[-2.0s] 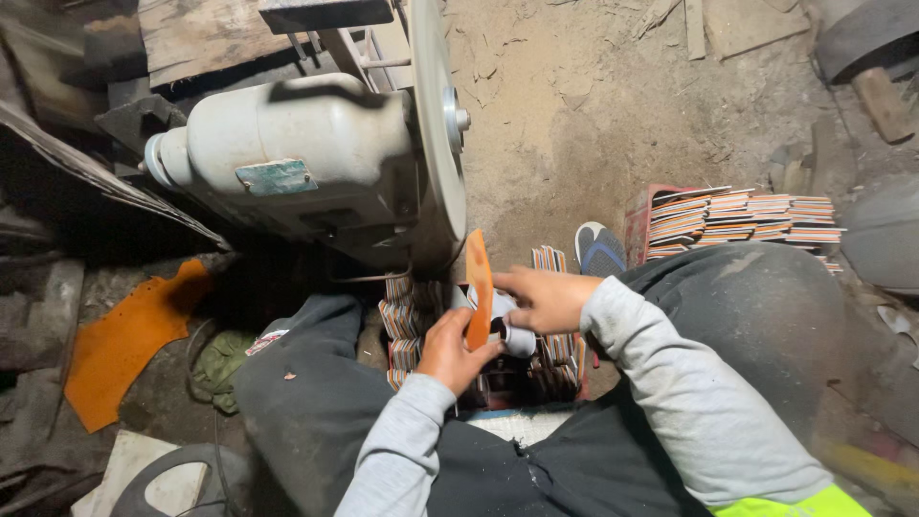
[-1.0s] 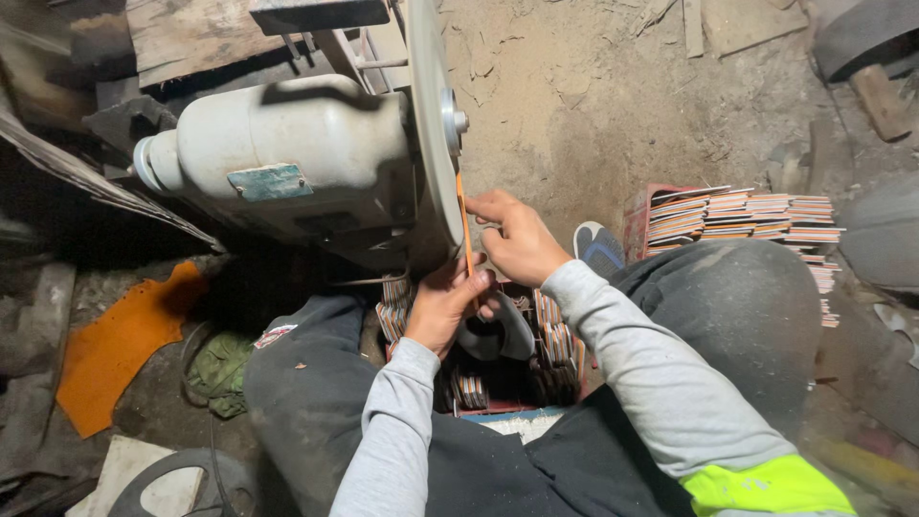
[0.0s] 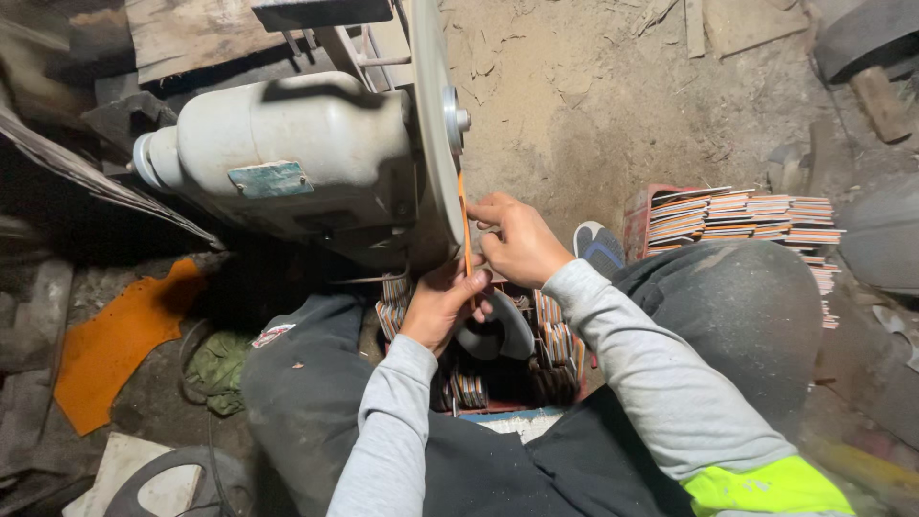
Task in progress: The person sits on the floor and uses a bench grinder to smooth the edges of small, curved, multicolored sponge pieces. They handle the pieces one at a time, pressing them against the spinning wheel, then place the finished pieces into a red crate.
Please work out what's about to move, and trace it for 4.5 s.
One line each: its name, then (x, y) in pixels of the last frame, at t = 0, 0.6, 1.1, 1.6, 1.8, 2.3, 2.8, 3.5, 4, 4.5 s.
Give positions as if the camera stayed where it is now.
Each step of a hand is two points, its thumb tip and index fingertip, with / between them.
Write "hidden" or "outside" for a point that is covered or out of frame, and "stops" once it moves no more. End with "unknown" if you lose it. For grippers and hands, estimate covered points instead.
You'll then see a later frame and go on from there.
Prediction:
orange curved sponge piece: (465, 225) (478, 270) (465, 221) (478, 280) (482, 287) (489, 241) (465, 216) (490, 272) (469, 233) (478, 290)
left hand: (482, 276)/(487, 259) (497, 324)/(482, 291) (485, 272)/(482, 259) (472, 326)/(445, 280) (479, 328)/(456, 273) (514, 303)/(504, 278) (483, 267)/(491, 259) (478, 339)/(469, 300) (488, 307)/(484, 265) (474, 352)/(469, 318)
right hand: (490, 236)/(465, 210) (514, 269)/(490, 253) (499, 229)/(465, 199) (528, 250)/(504, 263) (514, 274)/(511, 272) (497, 271)/(510, 258) (486, 235)/(466, 196) (522, 288)/(499, 279) (491, 249)/(469, 208) (511, 323)/(479, 283)

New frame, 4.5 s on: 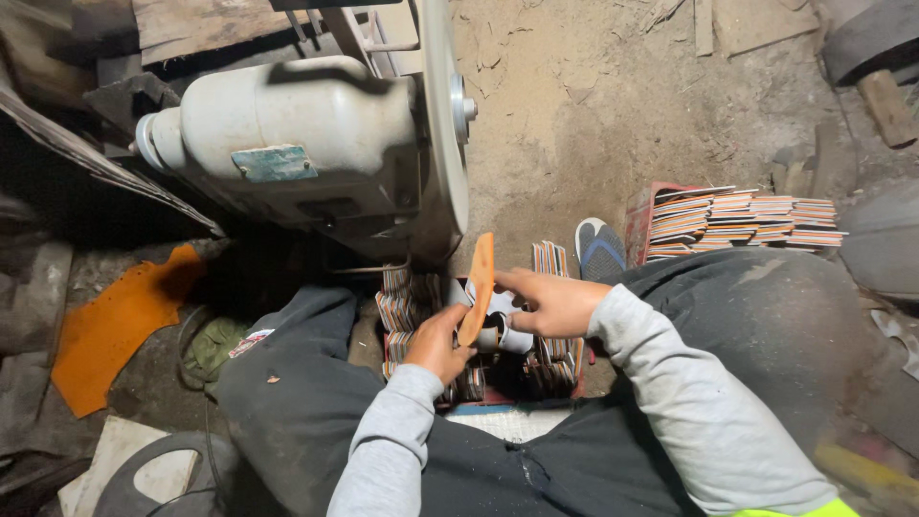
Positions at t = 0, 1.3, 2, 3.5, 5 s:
orange curved sponge piece: (481, 287) (501, 305) (520, 316) stops
gray curved sponge piece: (485, 339) (452, 305) (490, 315) (488, 259) (472, 223)
left hand: (474, 350)/(470, 316) (470, 319)/(452, 295) (479, 304)/(490, 306) (487, 313)/(465, 275) (485, 273)/(487, 274)
right hand: (513, 322)/(482, 280) (480, 344)/(479, 334) (545, 287)/(525, 277) (512, 259)/(492, 240) (486, 229)/(466, 190)

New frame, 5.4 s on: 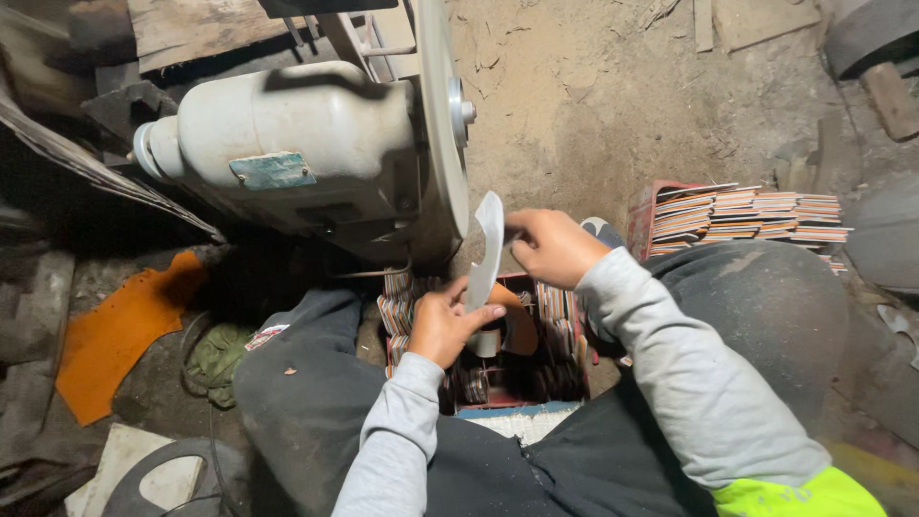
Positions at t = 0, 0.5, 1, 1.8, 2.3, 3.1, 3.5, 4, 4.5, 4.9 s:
gray curved sponge piece: (488, 251) (469, 212) (485, 267) (472, 219) (504, 257) (469, 219) (467, 220) (476, 252) (466, 226) (469, 271)
left hand: (500, 310)/(484, 280) (481, 261)/(485, 263) (498, 323)/(467, 301) (481, 271)/(480, 281) (556, 355)/(516, 333) (491, 277)/(490, 257) (488, 269)/(484, 254) (500, 311)/(478, 284) (490, 281)/(492, 260) (481, 327)/(446, 301)
right hand: (520, 247)/(497, 225) (487, 230)/(467, 184) (519, 283)/(495, 268) (491, 251)/(467, 204) (522, 294)/(515, 251) (490, 224)/(473, 199) (490, 229)/(467, 196) (510, 247)/(486, 236) (486, 231)/(465, 205) (510, 286)/(495, 266)

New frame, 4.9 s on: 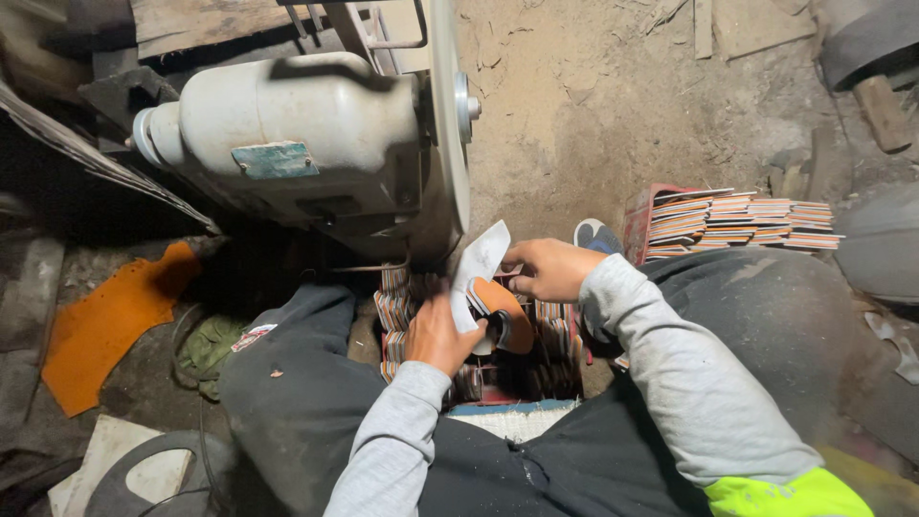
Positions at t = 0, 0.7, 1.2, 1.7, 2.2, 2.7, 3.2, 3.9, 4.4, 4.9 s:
gray curved sponge piece: (475, 269) (472, 220) (486, 272) (489, 303) (503, 318) stops
gray curved sponge piece: (482, 346) (482, 346) (482, 346) (482, 346) (448, 302) (452, 301) (496, 287) (487, 272) (501, 275) (476, 284)
left hand: (483, 326)/(448, 299) (495, 283)/(495, 264) (504, 341)/(479, 298) (477, 321)/(455, 296) (469, 313)/(443, 286) (473, 308)/(449, 286) (489, 308)/(500, 319) (467, 284)/(468, 270) (474, 307)/(459, 293) (465, 298)/(453, 283)
right hand: (514, 285)/(499, 265) (492, 232)/(470, 205) (507, 266)/(508, 267) (512, 296)/(508, 286) (477, 338)/(476, 330) (470, 348)/(470, 322) (531, 272)/(527, 262) (511, 289)/(502, 266) (520, 288)/(524, 278) (492, 304)/(480, 269)

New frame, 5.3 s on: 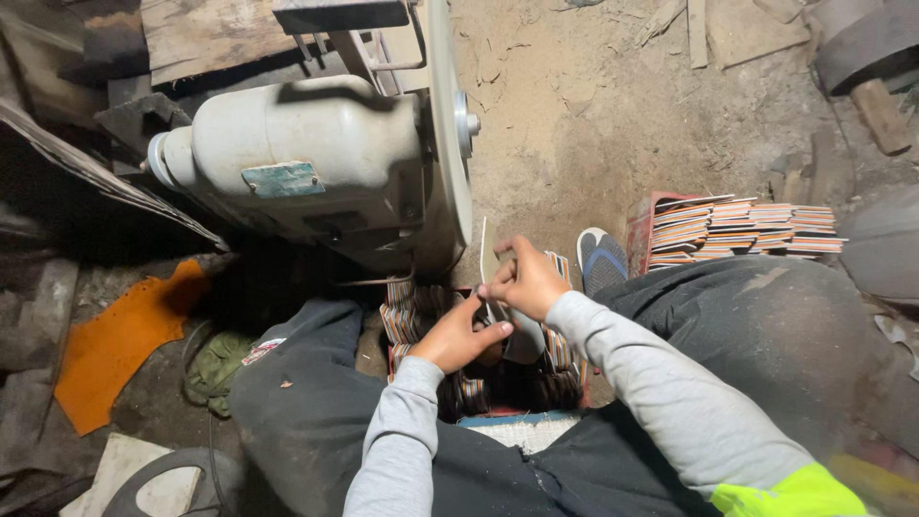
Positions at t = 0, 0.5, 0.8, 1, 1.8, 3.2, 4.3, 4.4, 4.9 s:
gray curved sponge piece: (484, 269) (480, 240) (478, 254) (475, 263) (471, 224) (470, 237) (473, 222) (472, 223) (486, 268)
left hand: (509, 328)/(500, 295) (495, 303)/(490, 278) (497, 318)/(499, 303) (496, 326)/(498, 306) (483, 271)/(484, 255) (486, 305)/(486, 277) (486, 268)/(489, 261) (483, 271)/(487, 262) (481, 330)/(468, 291)
right hand: (484, 292)/(497, 252) (491, 252)/(482, 221) (483, 280)/(487, 234) (480, 294)/(492, 242) (489, 238)/(472, 192) (497, 259)/(473, 222) (493, 230)/(473, 182) (493, 234)/(474, 183) (513, 275)/(487, 262)

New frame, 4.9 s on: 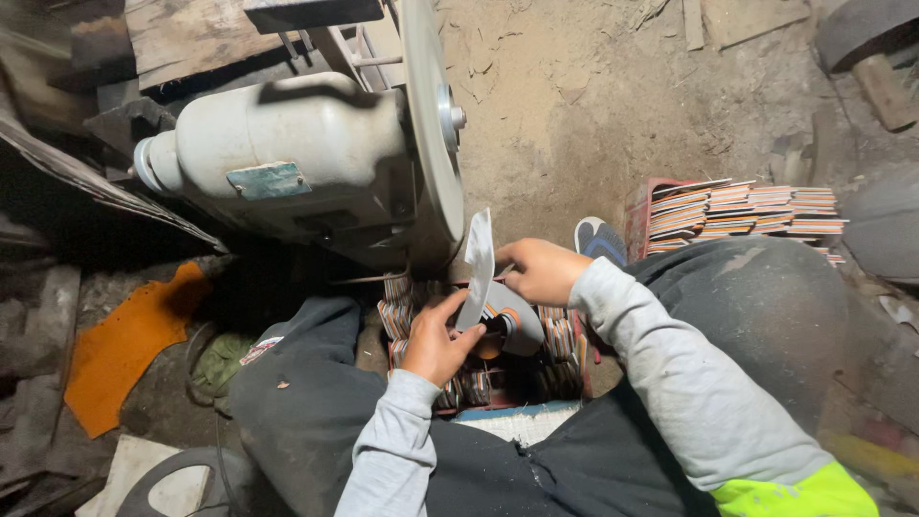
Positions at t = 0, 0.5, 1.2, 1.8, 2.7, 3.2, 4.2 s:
gray curved sponge piece: (480, 269) (467, 225) (480, 262) (464, 234) (468, 244) (479, 284) (477, 262)
left hand: (476, 331)/(463, 293) (479, 272)/(485, 272) (489, 327)/(478, 291) (474, 298)/(481, 271) (485, 318)/(483, 284) (474, 348)/(469, 308) (488, 335)/(487, 296)
right hand: (507, 276)/(480, 263) (484, 236)/(467, 188) (505, 272)/(483, 249) (482, 258)/(464, 206) (488, 269)/(465, 214) (511, 318)/(480, 274) (493, 295)/(471, 241)

